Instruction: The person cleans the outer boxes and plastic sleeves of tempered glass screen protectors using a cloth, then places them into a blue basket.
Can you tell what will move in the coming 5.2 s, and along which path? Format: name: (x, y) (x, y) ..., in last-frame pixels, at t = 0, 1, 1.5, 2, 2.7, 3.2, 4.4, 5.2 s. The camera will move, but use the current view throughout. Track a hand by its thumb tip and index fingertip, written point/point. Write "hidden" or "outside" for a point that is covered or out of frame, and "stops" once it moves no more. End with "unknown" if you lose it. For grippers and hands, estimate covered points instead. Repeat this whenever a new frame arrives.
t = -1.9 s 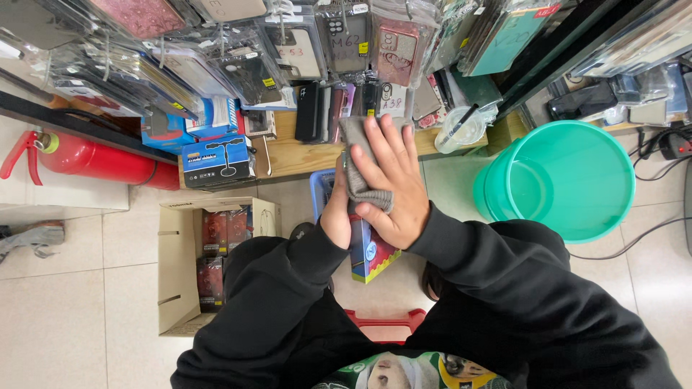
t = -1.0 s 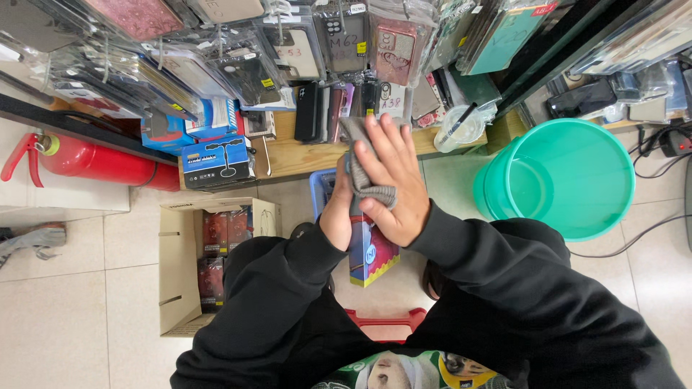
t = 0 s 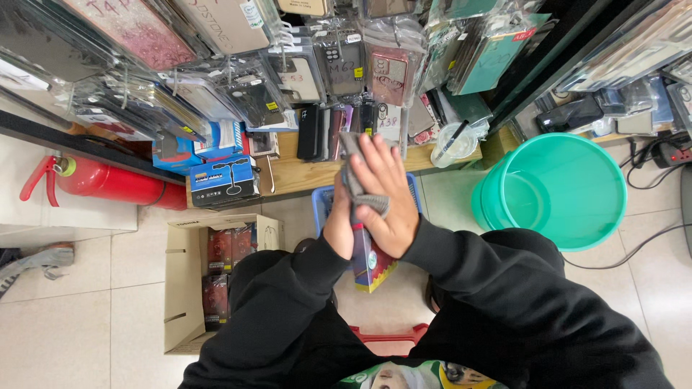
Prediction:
gray cleaning cloth: (362, 178) (382, 173) (340, 242) (353, 203) (376, 174) (358, 224) (362, 169) (364, 172)
blue printed screen protector box: (370, 232) (367, 226) (331, 186) (342, 206) (357, 217) (285, 158) (367, 227) (365, 226)
left hand: (338, 183)/(349, 161) (351, 176)/(345, 152) (308, 157)/(306, 140) (330, 162)/(322, 144) (353, 168)/(332, 149) (243, 134)/(241, 128) (325, 175)/(357, 168) (326, 169)/(356, 158)
right hand: (360, 213)/(353, 156) (388, 200)/(365, 143) (373, 309)/(325, 261) (372, 259)/(339, 200) (385, 198)/(366, 156) (371, 221)/(346, 191) (352, 220)/(346, 159) (352, 220)/(345, 161)

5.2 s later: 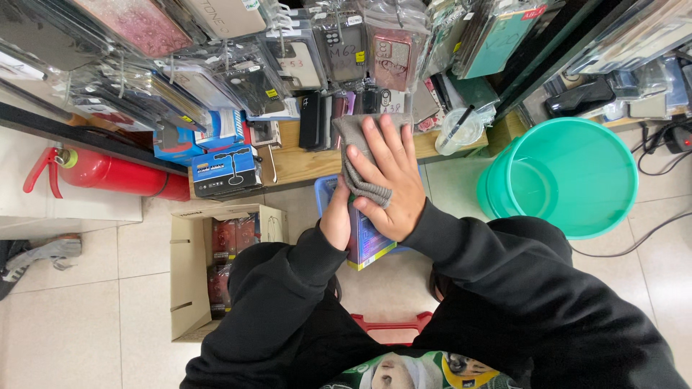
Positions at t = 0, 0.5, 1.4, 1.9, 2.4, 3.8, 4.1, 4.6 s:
gray cleaning cloth: (365, 160) (330, 216) (381, 185) (369, 214) (593, 214) hidden hidden hidden
blue printed screen protector box: (368, 216) (293, 156) (339, 208) (309, 158) (328, 148) (364, 201) (376, 179) (376, 182)
left hand: (327, 158)/(358, 147) (248, 144)/(297, 123) (368, 266)/(315, 173) (343, 201)/(290, 141) (354, 168)/(294, 110) (368, 195)/(382, 159) (372, 193)/(358, 145) (384, 212)/(358, 139)
right hand: (354, 209)/(345, 149) (331, 280)/(299, 239) (390, 141)/(351, 147) (370, 176)/(357, 176) (650, 208)/(628, 195) (377, 179)/(377, 138) (385, 164)/(399, 144) (389, 169)/(393, 173)

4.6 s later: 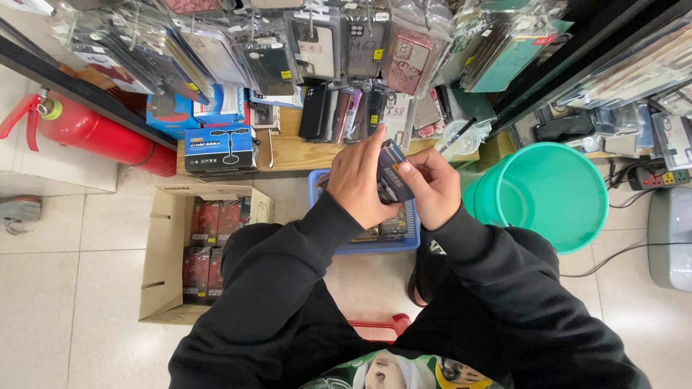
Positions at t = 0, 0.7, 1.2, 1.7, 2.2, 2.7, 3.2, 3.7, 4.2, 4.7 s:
blue printed screen protector box: (389, 173) (396, 170) (384, 173) (395, 166) (355, 153) (360, 155) (379, 158) (362, 203) (353, 198) (337, 207)
tempered glass protector with cartoon backing: hidden hidden hidden hidden (403, 154) (396, 144) (461, 110) (450, 129) (439, 134) (440, 134)
white translucent sleeve: hidden hidden hidden hidden (409, 152) (399, 142) (461, 108) (450, 127) (439, 132) (440, 133)
second screen protector in white sleeve: hidden hidden hidden hidden hidden (424, 142) (499, 114) (484, 117) (449, 101) (445, 105)
left hand: (392, 204)/(381, 127) (391, 201)/(393, 150) (399, 190)/(352, 134) (385, 168)/(372, 138) (367, 181)/(406, 142) (367, 180)/(380, 119) (382, 186)/(365, 126) (375, 196)/(348, 181) (370, 200)/(342, 186) (330, 209)/(322, 187)
right hand: (403, 162)/(405, 166) (429, 154)/(434, 131) (397, 220)/(396, 210) (410, 180)/(405, 174) (399, 179)/(398, 175) (424, 145)/(420, 151) (525, 108)/(520, 112) (502, 106)/(499, 111) (483, 105)/(480, 109) (484, 105)/(482, 109)

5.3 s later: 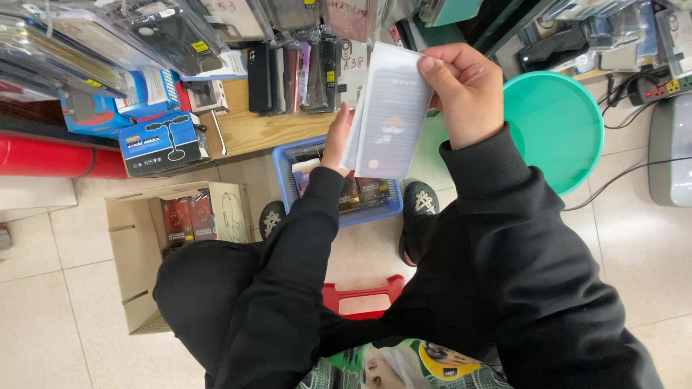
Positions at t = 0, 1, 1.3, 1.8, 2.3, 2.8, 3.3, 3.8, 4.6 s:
tempered glass protector with cartoon backing: (391, 112) (405, 84) (393, 87) (386, 88) (377, 109) (314, 178) (306, 174) (274, 129) (399, 130)
white translucent sleeve: (391, 111) (405, 82) (393, 85) (386, 86) (377, 107) (314, 178) (307, 181) (289, 179) (359, 245)
second screen protector in white sleeve: (365, 113) (327, 197) (339, 182) (342, 181) (325, 208) stops
left hand: (348, 102)/(376, 107) (324, 197)/(324, 190) (339, 194)/(321, 174) (341, 210)/(347, 199) (356, 113)/(355, 109) (284, 155)/(340, 124) (242, 156)/(349, 145) (238, 147)/(328, 125) (328, 187)/(408, 191)
right hand: (425, 59)/(422, 64) (432, 68)/(434, 79) (413, 77)/(419, 85) (407, 79)/(412, 88) (403, 94)/(401, 100) (328, 179)/(332, 183) (307, 220)/(315, 226) (360, 147)/(346, 147) (466, 44)/(397, 35)

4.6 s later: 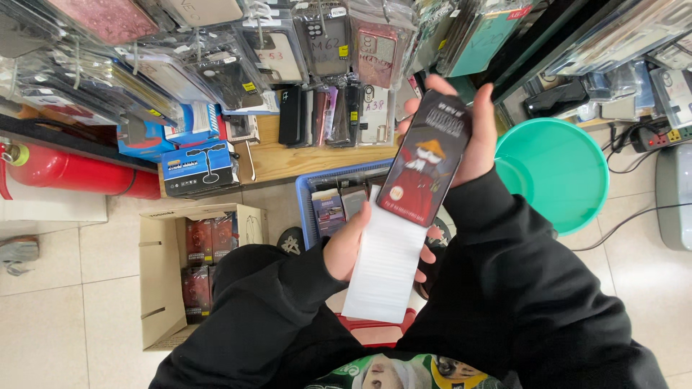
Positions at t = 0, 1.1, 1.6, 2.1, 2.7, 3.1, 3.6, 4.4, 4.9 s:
tempered glass protector with cartoon backing: (427, 158) (349, 220) (311, 199) (333, 214) (330, 208) (330, 207) (356, 232) (340, 218) (339, 212)
white translucent sleeve: (389, 257) (339, 226) (308, 210) (327, 223) (326, 216) (328, 214) (344, 236) (332, 221) (329, 218)
left hand: (366, 203)/(433, 211) (310, 178)/(361, 167) (260, 155)/(329, 147) (286, 169)/(353, 155) (283, 166)/(347, 150) (279, 167)/(335, 141) (334, 189)/(371, 185) (299, 180)/(358, 162) (305, 168)/(345, 157)
right hand: (486, 91)/(428, 83) (372, 217)/(348, 158) (337, 304)/(300, 257) (350, 267)/(313, 230) (352, 276)/(317, 221) (338, 286)/(301, 251) (364, 241)/(333, 190) (372, 215)/(357, 150) (374, 222)/(356, 148)

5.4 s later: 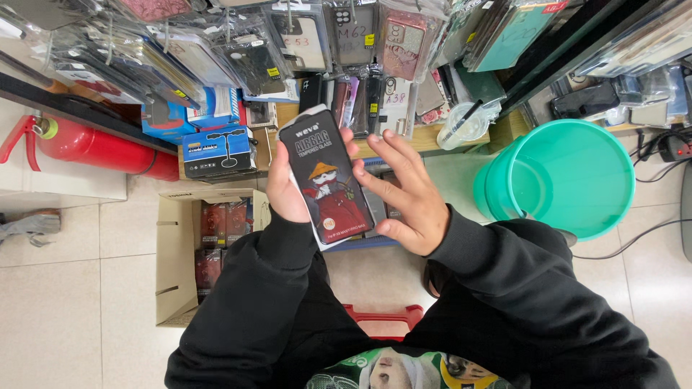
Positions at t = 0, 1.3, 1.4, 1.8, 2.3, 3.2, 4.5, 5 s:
tempered glass protector with cartoon backing: (325, 177) (297, 165) (296, 165) (313, 165) (352, 181) (376, 189) (427, 174) (426, 174)
white translucent sleeve: (320, 182) (307, 184) (306, 184) (313, 182) (330, 192) (360, 189) (350, 175) (352, 175)
left hand: (281, 140)/(329, 126) (241, 138)/(274, 101) (242, 139)/(274, 101) (256, 135)/(280, 105) (321, 164)/(322, 120) (401, 204)/(364, 129) (354, 150)/(345, 175) (355, 150)/(345, 175)
right hand: (380, 237)/(354, 173) (378, 253)/(349, 199) (378, 255)/(349, 199) (369, 273)/(337, 226) (378, 260)/(344, 216) (385, 195)/(387, 131) (478, 144)/(403, 122) (468, 139)/(420, 105)

